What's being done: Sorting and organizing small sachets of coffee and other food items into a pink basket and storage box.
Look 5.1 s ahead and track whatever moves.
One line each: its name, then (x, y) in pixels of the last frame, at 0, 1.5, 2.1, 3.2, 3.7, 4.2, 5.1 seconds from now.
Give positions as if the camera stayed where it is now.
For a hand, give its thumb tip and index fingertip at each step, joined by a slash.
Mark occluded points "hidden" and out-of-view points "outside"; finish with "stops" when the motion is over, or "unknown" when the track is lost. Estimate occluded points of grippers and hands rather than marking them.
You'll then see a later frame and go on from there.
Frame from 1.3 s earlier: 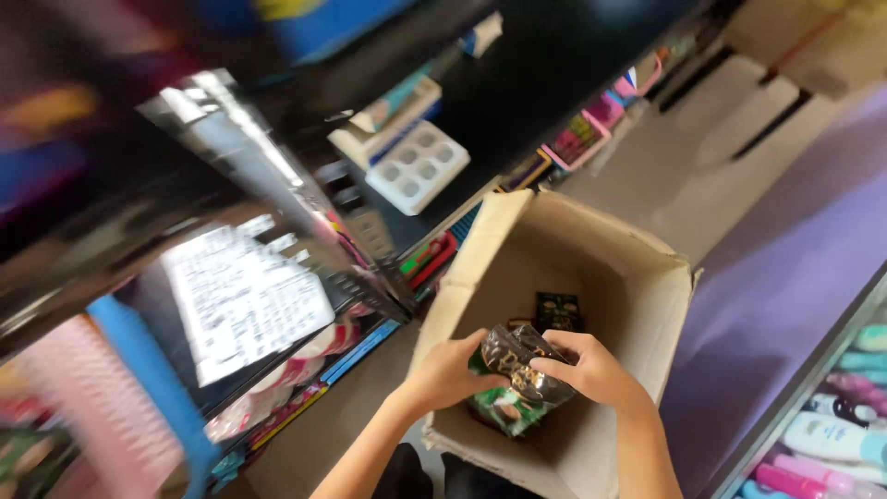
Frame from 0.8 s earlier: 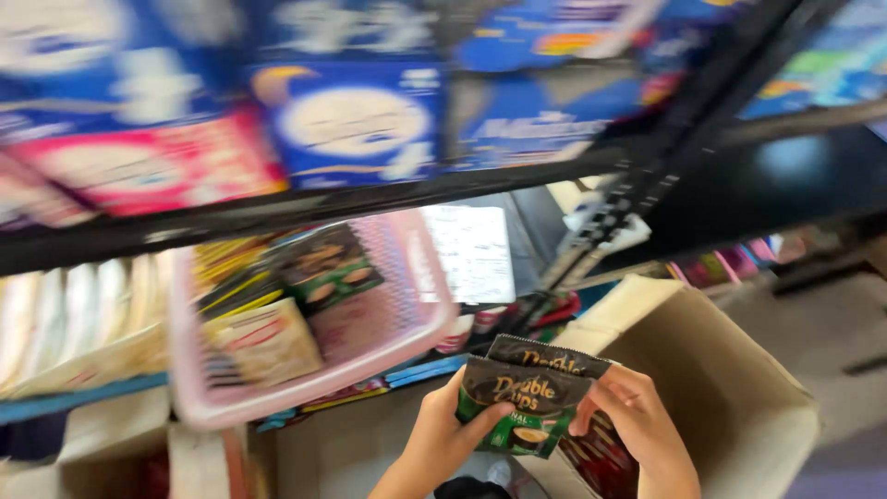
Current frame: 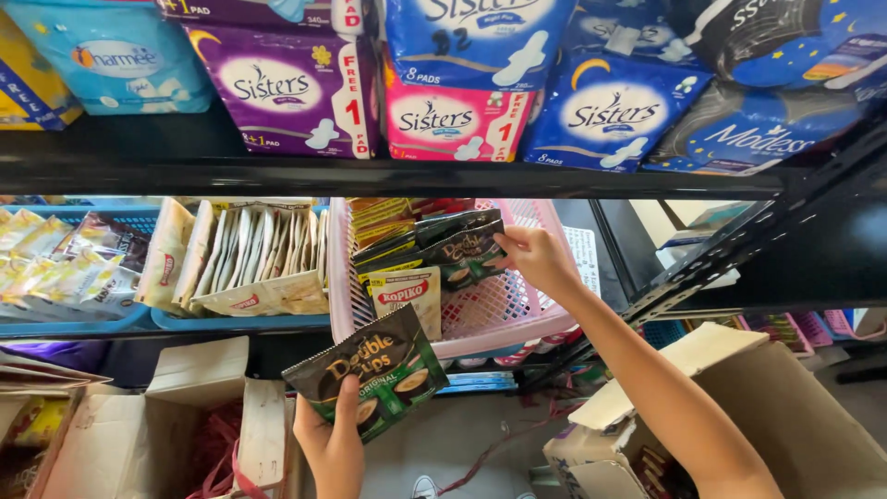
black and green Double Cups sachet: (367, 376) (498, 263) (467, 278) (460, 275) stops
black and green Double Cups sachet: hidden hidden hidden hidden hidden (627, 457) (660, 421)
left hand: (350, 381)/(343, 370) (462, 278)/(448, 251) (400, 294)/(399, 274) (500, 357)/(509, 332) (630, 452)/(643, 440) (636, 375)/(649, 363) (635, 378)/(645, 368)
right hand: (495, 240)/(493, 245) (520, 269)/(513, 268) (489, 268)/(485, 264) (542, 342)/(543, 311) (707, 445)/(693, 434) (619, 484)/(609, 479) (661, 437)/(666, 440)

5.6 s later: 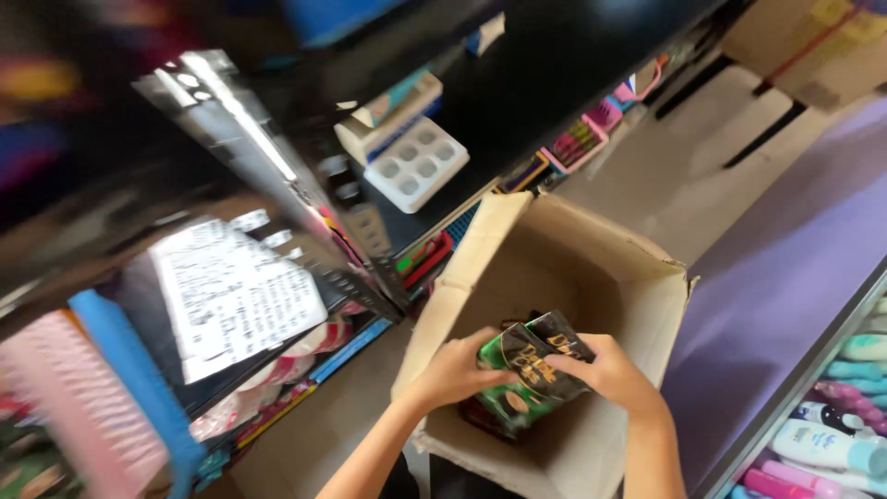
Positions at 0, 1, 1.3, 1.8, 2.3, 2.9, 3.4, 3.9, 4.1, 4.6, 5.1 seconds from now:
black and green Double Cups sachet: (559, 349) (58, 477) (59, 439) (85, 374) (83, 388) hidden hidden hidden hidden hidden hidden
black and green Double Cups sachet: (520, 381) outside outside (86, 448) (138, 420) (148, 419) (142, 409) outside outside stops
left hand: (512, 378)/(506, 332) outside outside (76, 449)/(17, 436) (102, 434)/(57, 422) (108, 441)/(44, 431) (127, 456)/(16, 417) outside outside outside (505, 348)/(514, 324)
right hand: (548, 360)/(544, 356) (150, 419)/(151, 400) (104, 379)/(122, 359) (163, 343)/(161, 334) (155, 335)/(169, 325) (219, 417)/(219, 412) (231, 399)/(222, 398) (166, 489)/(180, 442) outside (529, 412)/(515, 390) (564, 370)/(555, 365)

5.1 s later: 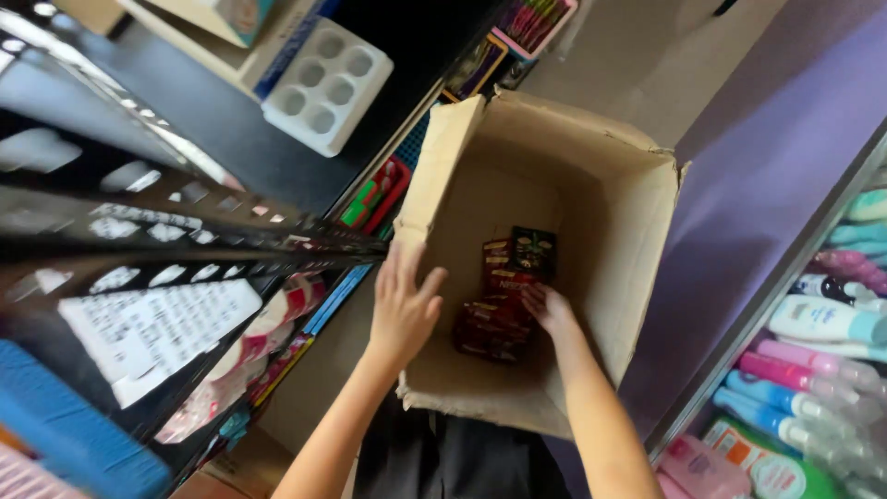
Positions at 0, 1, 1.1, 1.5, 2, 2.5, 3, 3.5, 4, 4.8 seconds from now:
black and green Double Cups sachet: (534, 251) (488, 289) (495, 301) (461, 291) (394, 351) outside outside outside outside outside
red Nescafe sachet: hidden hidden hidden hidden (486, 298) (474, 302) (399, 363) (257, 485) outside outside
left hand: (437, 301)/(441, 273) (461, 272)/(464, 233) (472, 287)/(469, 245) (450, 303)/(427, 289) (388, 368)/(374, 352) outside outside outside outside outside
right hand: (542, 283)/(533, 279) (500, 278)/(496, 271) (492, 291)/(492, 288) (494, 315)/(487, 298) (494, 303)/(491, 295) (498, 299)/(492, 283) (446, 374)/(429, 348) outside/(288, 471) outside outside

